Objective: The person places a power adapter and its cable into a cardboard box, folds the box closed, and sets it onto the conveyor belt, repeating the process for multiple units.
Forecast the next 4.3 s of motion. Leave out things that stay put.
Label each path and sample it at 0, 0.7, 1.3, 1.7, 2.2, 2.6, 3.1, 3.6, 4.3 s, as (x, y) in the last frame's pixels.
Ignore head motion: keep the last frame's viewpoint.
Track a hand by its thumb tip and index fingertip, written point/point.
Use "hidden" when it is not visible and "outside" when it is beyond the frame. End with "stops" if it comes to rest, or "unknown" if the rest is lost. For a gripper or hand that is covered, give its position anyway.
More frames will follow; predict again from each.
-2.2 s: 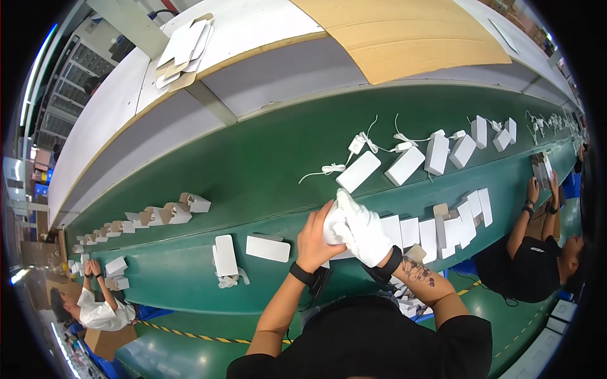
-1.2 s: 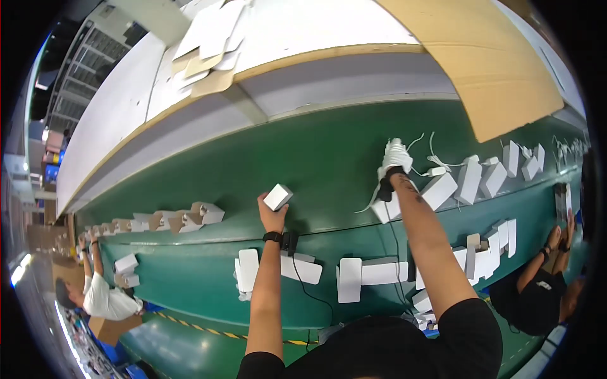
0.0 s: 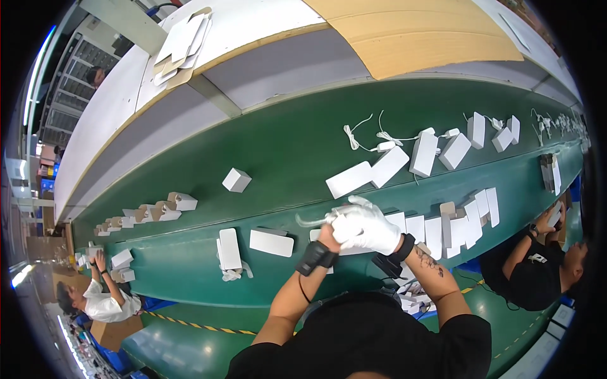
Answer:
white cardboard box: (349, 179) (333, 205) (337, 221) (331, 207) (323, 220) (330, 243) (339, 254) (302, 265) (226, 165)
white power adapter with cable: (340, 224) (374, 224) (353, 218) (332, 205) hidden hidden hidden hidden hidden
white power adapter with cable: (385, 146) (385, 146) (385, 146) (385, 146) (385, 146) (385, 146) (385, 146) (385, 146) (313, 150)
left hand: (352, 218)/(356, 211) (333, 224)/(340, 188) (339, 239)/(343, 202) (321, 209)/(309, 188) (337, 229)/(333, 206) (351, 235)/(356, 225) (361, 242)/(346, 206) (328, 256)/(320, 223) (240, 181)/(220, 158)
right hand: (344, 248)/(338, 224) (387, 216)/(363, 220) (347, 229)/(345, 220) (333, 227)/(339, 196) (340, 227)/(344, 201) (351, 228)/(354, 203) (362, 220)/(361, 204) (328, 237)/(326, 217) (345, 180)/(341, 172)

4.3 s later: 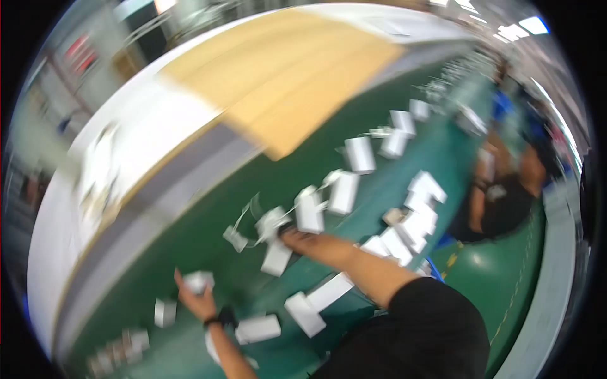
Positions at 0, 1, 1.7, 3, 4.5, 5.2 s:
white cardboard box: (197, 281) (173, 347) stops
white cardboard box: (277, 258) (274, 252) (258, 317) (316, 306) (338, 306) (323, 325)
white power adapter with cable: (265, 227) (359, 248) (361, 334) (353, 327) hidden hidden
left hand: (209, 286)/(179, 273) (263, 270)/(263, 263) (281, 309)/(290, 297) (328, 316)/(307, 294) (353, 311)/(319, 306) (337, 330)/(303, 319)
right hand: (309, 240)/(301, 234) (349, 231)/(337, 222) (362, 301)/(339, 299) (336, 304)/(322, 298) (345, 311)/(335, 289) (325, 323)/(307, 312)

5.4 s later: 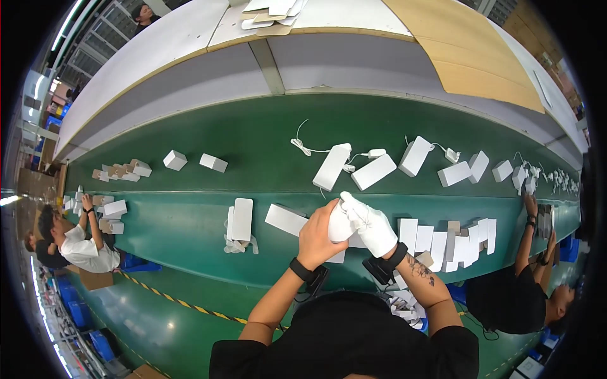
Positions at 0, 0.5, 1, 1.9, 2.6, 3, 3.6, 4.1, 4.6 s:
white cardboard box: (340, 223) (329, 218) (274, 168) (232, 157) stops
white cardboard box: (331, 167) (331, 167) (331, 167) (281, 158) (309, 152) (300, 141) (304, 152) (306, 158) (309, 155)
white power adapter with cable: (343, 148) (343, 148) (343, 148) (309, 146) (301, 115) (304, 108) (346, 139) (365, 175) (393, 192)
left hand: (345, 236)/(336, 200) (337, 233)/(326, 195) (283, 173)/(265, 155) (296, 172)/(277, 153) (317, 158)/(302, 142) (300, 146)/(289, 132) (315, 137)/(335, 133) (311, 158)/(294, 158) (322, 173)/(295, 159)
right hand: (351, 216)/(346, 198) (329, 219)/(331, 194) (321, 178)/(328, 161) (316, 150)/(307, 149) (300, 116)/(295, 115) (310, 109)/(307, 99) (344, 136)/(342, 118) (355, 176)/(356, 165) (408, 184)/(383, 177)

